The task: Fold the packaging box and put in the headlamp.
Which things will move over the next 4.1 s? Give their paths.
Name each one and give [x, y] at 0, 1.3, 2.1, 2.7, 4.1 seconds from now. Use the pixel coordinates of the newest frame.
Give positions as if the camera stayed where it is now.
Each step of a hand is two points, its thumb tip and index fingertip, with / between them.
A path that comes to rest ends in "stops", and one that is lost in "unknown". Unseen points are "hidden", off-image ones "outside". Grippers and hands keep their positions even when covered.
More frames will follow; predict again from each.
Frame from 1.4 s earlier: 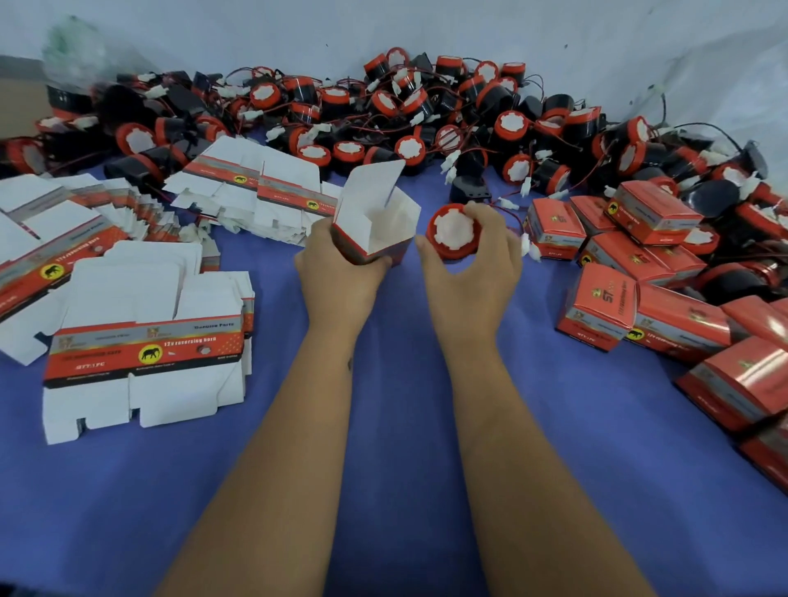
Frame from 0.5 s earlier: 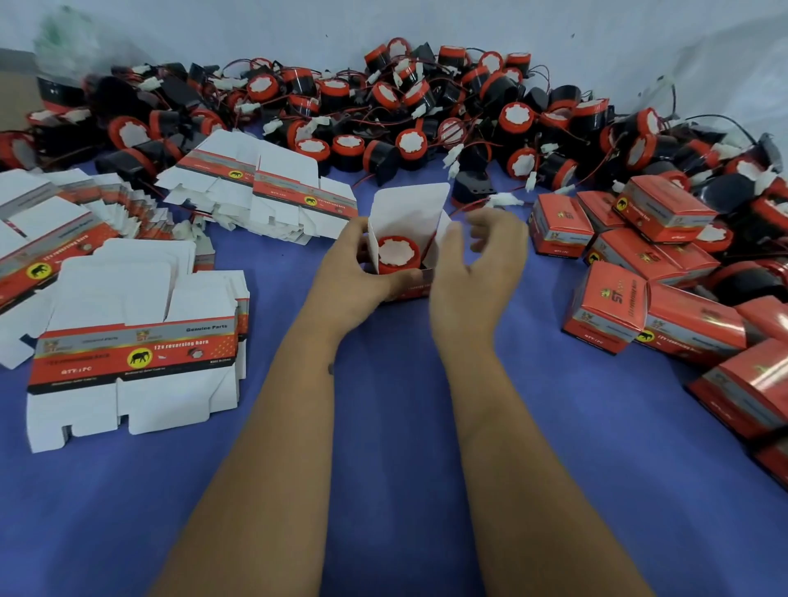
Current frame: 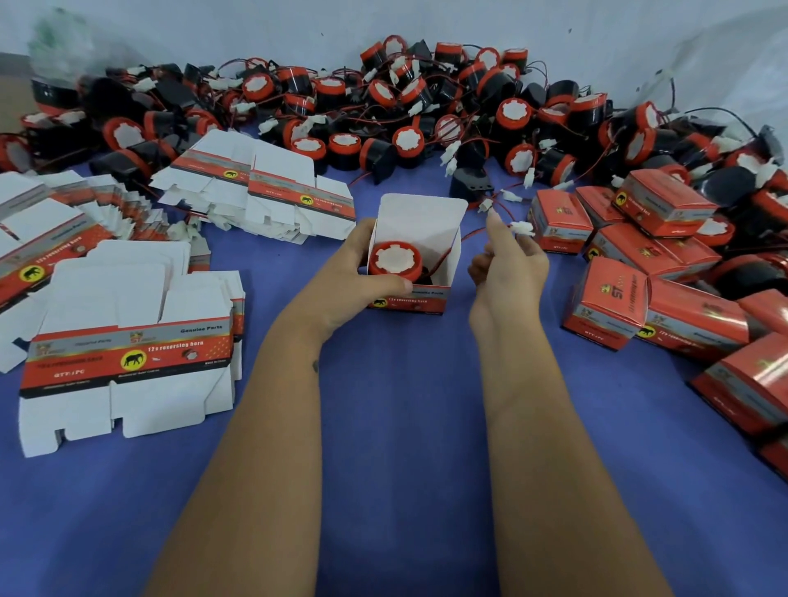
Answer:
red and white packaging box: [415, 265] [409, 254] [394, 251] [394, 259] [400, 267]
left hand: [413, 282]/[408, 231] [403, 252]/[400, 227] [391, 238]/[383, 221] [372, 246]/[372, 211] [387, 251]/[403, 232]
right hand: [488, 217]/[503, 232] [423, 240]/[415, 218] [415, 232]/[411, 205] [420, 249]/[426, 215] [407, 248]/[409, 225]

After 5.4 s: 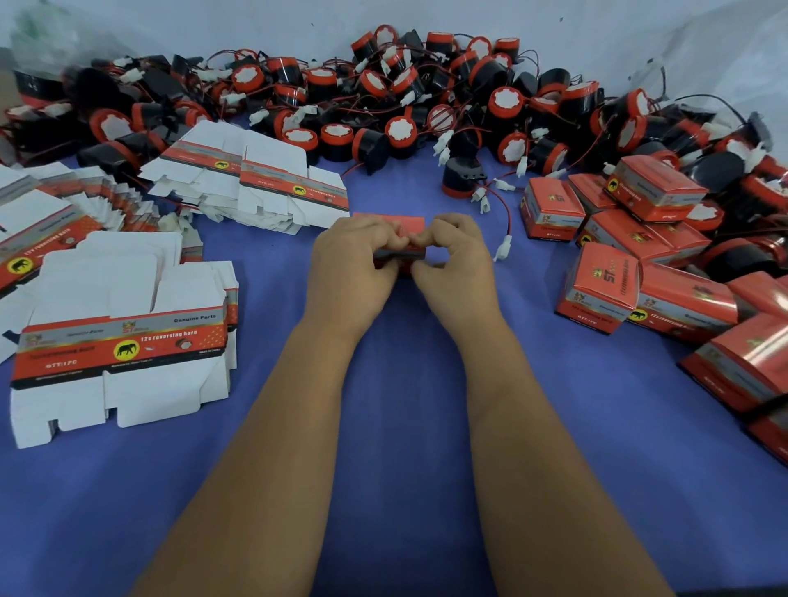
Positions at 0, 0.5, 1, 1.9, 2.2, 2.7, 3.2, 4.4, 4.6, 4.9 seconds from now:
red and white packaging box: [394, 239] [393, 248] [451, 273] [564, 289] stops
red and white packaging box: [293, 183] [293, 183] [293, 183] [293, 183] [288, 177] [349, 212] [357, 217] [393, 228] [390, 236] [402, 236]
left hand: [390, 259]/[399, 247] [343, 212]/[362, 206] [286, 220]/[323, 219] [336, 242]/[333, 214] [348, 239]/[350, 172] [357, 247]/[348, 221] [352, 240]/[320, 205] [350, 208]/[375, 191] [315, 196]/[358, 207] [328, 188]/[371, 187]
right hand: [425, 266]/[415, 256] [459, 234]/[463, 204] [331, 246]/[324, 204] [411, 249]/[405, 239] [378, 269]/[366, 253] [395, 267]/[415, 222] [383, 254]/[398, 224] [402, 237]/[429, 176] [400, 232]/[411, 203] [416, 209]/[426, 217]

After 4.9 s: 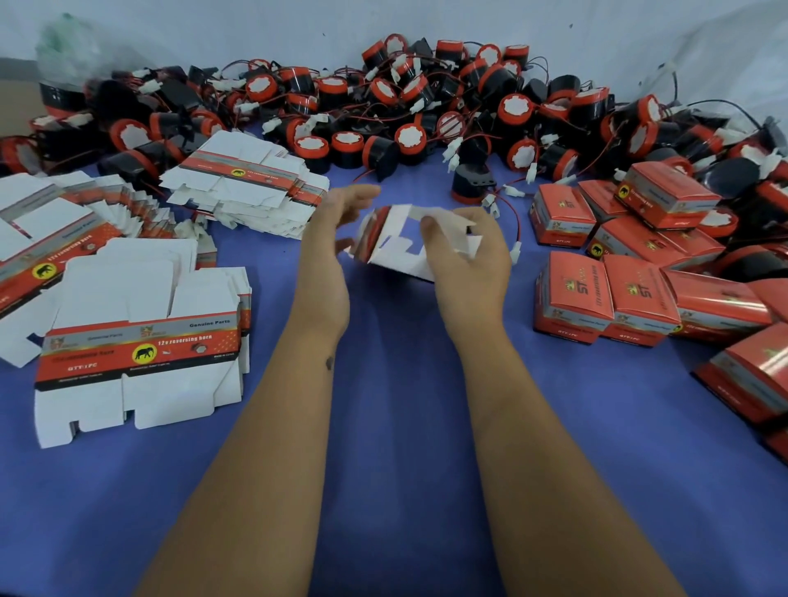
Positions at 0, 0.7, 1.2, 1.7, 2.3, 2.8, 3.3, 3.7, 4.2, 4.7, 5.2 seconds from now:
red and white packaging box: [412, 243] [431, 234] [402, 237] [395, 238] [396, 238] [398, 242] [398, 250] [395, 243] stops
left hand: [340, 196]/[382, 194] [408, 221]/[405, 199] [382, 229]/[390, 207] [367, 230]/[376, 184] [365, 216]/[378, 186] [368, 226]/[382, 196] [376, 240]/[385, 199] [364, 222]/[377, 192] [389, 233]/[378, 199] [394, 244]/[372, 180] [378, 211]/[361, 185]
right hand: [426, 216]/[436, 224] [440, 222]/[457, 194] [418, 226]/[417, 200] [417, 219]/[404, 191] [414, 241]/[406, 194] [416, 238]/[410, 203] [407, 246]/[419, 213] [436, 209]/[423, 213] [421, 220]/[406, 226] [421, 236]/[423, 200] [464, 209]/[415, 233]

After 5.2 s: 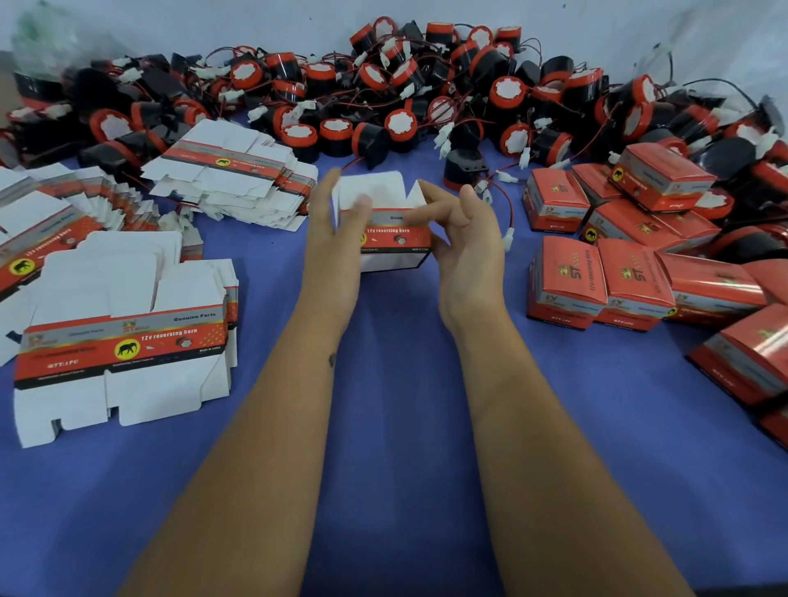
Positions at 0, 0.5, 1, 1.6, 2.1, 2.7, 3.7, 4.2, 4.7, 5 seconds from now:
red and white packaging box: [388, 227] [396, 221] [367, 233] [358, 228] [360, 230] [351, 234] [362, 224] [295, 205] [323, 215] [332, 216]
red and black wired headlamp: [465, 169] [465, 169] [457, 196] [441, 208] [427, 198] [352, 202] [358, 229] [393, 252] [401, 302] [401, 297]
left hand: [366, 198]/[348, 172] [395, 246]/[351, 181] [345, 245]/[350, 206] [339, 236]/[322, 207] [323, 212]/[330, 211] [314, 189]/[344, 195] [314, 203]/[326, 190] [248, 200]/[247, 201] [278, 196]/[283, 193] [283, 196]/[286, 189]
right hand: [454, 194]/[404, 219] [469, 216]/[493, 191] [442, 224]/[440, 260] [465, 227]/[484, 234] [403, 204]/[442, 197] [377, 215]/[365, 181] [434, 201]/[432, 208] [489, 195]/[469, 214] [444, 212]/[459, 202] [381, 327]/[384, 284]

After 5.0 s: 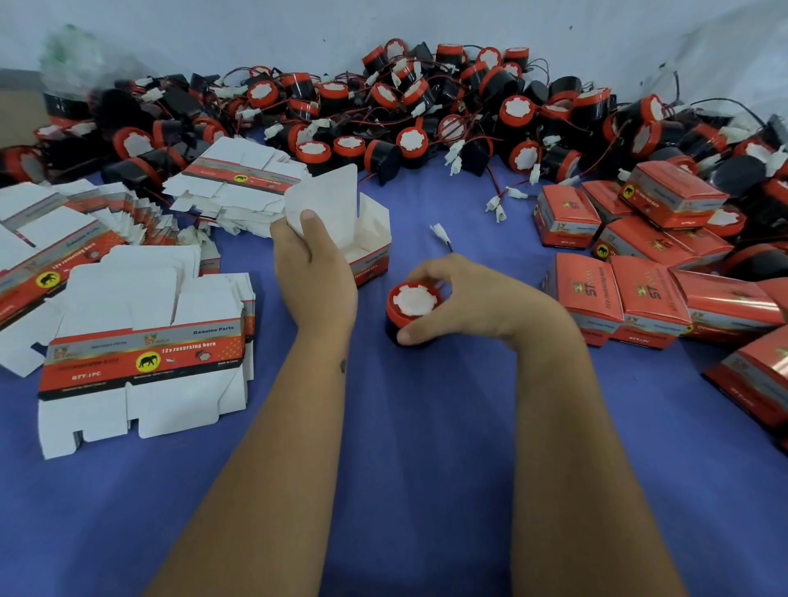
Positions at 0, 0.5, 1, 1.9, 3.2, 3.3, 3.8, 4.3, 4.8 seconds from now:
red and white packaging box: [347, 231] [367, 242] [372, 232] [387, 249] [392, 250] [393, 250] [401, 250] [394, 247] [389, 243]
red and black wired headlamp: [414, 311] [375, 227] [371, 240] [374, 259] [380, 260] [380, 258] [389, 258] stops
left hand: [301, 213]/[302, 205] [338, 218]/[375, 212] [349, 222]/[383, 228] [381, 248]/[366, 211] [394, 246]/[378, 209] [390, 252]/[382, 208] [388, 256]/[388, 215] [388, 255]/[388, 213] [388, 230]/[378, 204]
right hand: [395, 342]/[398, 299] [350, 246]/[378, 198] [354, 238]/[384, 228] [461, 223]/[458, 209] [411, 216]/[396, 210] [414, 219]/[399, 208] [440, 217]/[428, 183] [428, 240]/[403, 213] [424, 246]/[409, 222]

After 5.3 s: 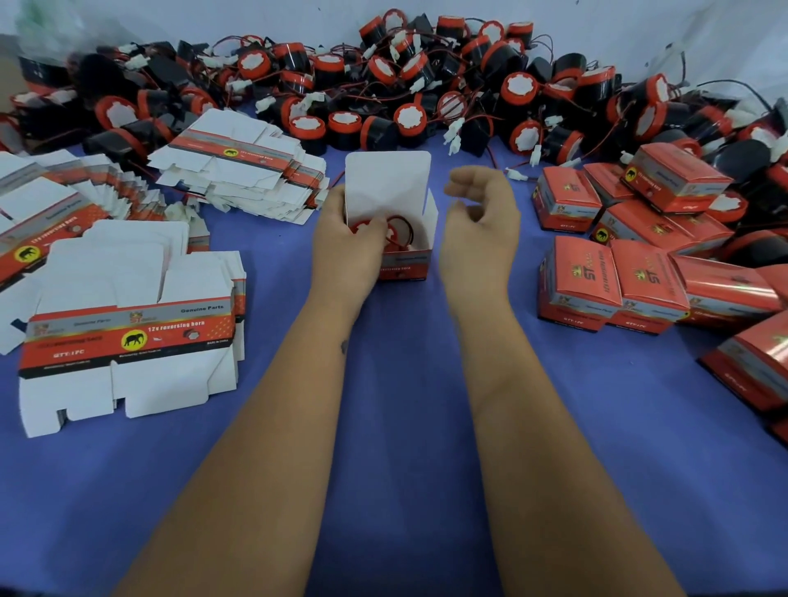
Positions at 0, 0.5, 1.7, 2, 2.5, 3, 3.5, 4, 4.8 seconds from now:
left hand: [378, 219]/[369, 181] [373, 201]/[401, 179] [380, 233]/[378, 203] [382, 223]/[383, 200] [380, 229]/[391, 206] [371, 233]/[392, 203] [378, 250]/[380, 202] [394, 249]/[392, 222] [389, 243]/[407, 202]
right hand: [458, 204]/[453, 172] [403, 227]/[401, 212] [413, 247]/[413, 213] [418, 232]/[410, 208] [419, 224]/[421, 214] [431, 229]/[428, 214] [429, 236]/[419, 217] [434, 225]/[425, 211] [435, 226]/[422, 214]

